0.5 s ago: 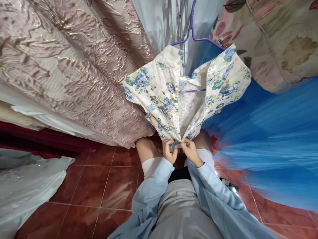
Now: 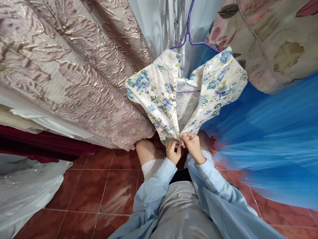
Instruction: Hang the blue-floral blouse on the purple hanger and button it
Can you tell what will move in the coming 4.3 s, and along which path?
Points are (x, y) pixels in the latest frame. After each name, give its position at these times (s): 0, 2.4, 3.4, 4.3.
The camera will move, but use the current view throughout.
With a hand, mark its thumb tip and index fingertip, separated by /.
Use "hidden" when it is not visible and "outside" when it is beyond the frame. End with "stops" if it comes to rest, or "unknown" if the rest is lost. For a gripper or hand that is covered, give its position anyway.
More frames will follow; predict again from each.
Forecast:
blue-floral blouse: (184, 94) (193, 96) (190, 127) (212, 112)
right hand: (180, 135)/(181, 139) (180, 123)/(189, 112) (189, 134)/(184, 131) (256, 34)/(260, 38)

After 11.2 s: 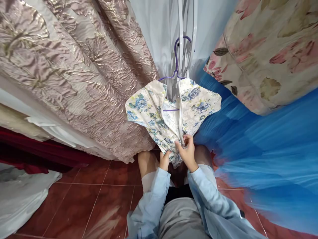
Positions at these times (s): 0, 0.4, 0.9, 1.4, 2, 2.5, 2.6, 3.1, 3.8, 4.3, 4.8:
blue-floral blouse: (171, 116) (173, 117) (177, 115) (175, 113) (176, 114) (172, 123) (173, 122) (175, 121) (177, 119) (167, 115) (189, 122)
left hand: (171, 151)/(169, 147) (164, 149)/(157, 145) (181, 153)/(180, 155) (182, 157)/(181, 156) (181, 160)/(181, 162) (187, 168)/(189, 171) (188, 167)/(187, 168) (173, 88)/(172, 91) (174, 89)/(173, 92) (111, 79)/(116, 84) unknown
right hand: (178, 139)/(183, 135) (180, 147)/(181, 150) (184, 152)/(189, 155) (179, 156)/(180, 158) (181, 149)/(181, 152) (175, 85)/(176, 91) (176, 84)/(176, 90) (176, 95)/(177, 99) (172, 93)/(176, 101) (173, 142)/(175, 147) (169, 149)/(175, 135)

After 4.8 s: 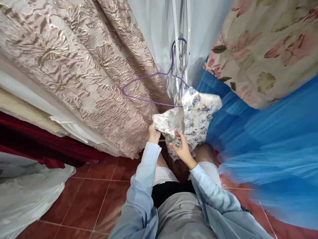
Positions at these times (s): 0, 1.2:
blue-floral blouse: (190, 119) (212, 120)
right hand: (171, 144)/(176, 132) (223, 84)/(219, 88)

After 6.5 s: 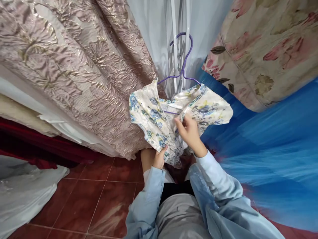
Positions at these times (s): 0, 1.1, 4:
blue-floral blouse: (174, 116) (182, 115) (195, 112)
right hand: (179, 119)/(180, 122) (180, 156)/(183, 163) (174, 146)/(178, 132)

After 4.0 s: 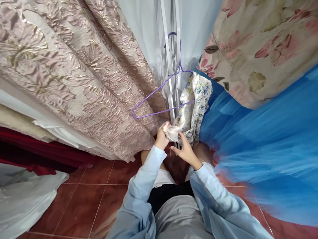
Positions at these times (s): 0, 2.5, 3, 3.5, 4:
blue-floral blouse: (191, 112) (186, 130) (177, 126) (175, 119) (179, 120)
left hand: (169, 121)/(172, 124) (147, 141)/(147, 138) (128, 110)/(128, 110) unknown
right hand: (172, 146)/(175, 132) (196, 95)/(208, 103) (212, 80)/(223, 89) (215, 84)/(222, 93) (204, 84)/(202, 81)

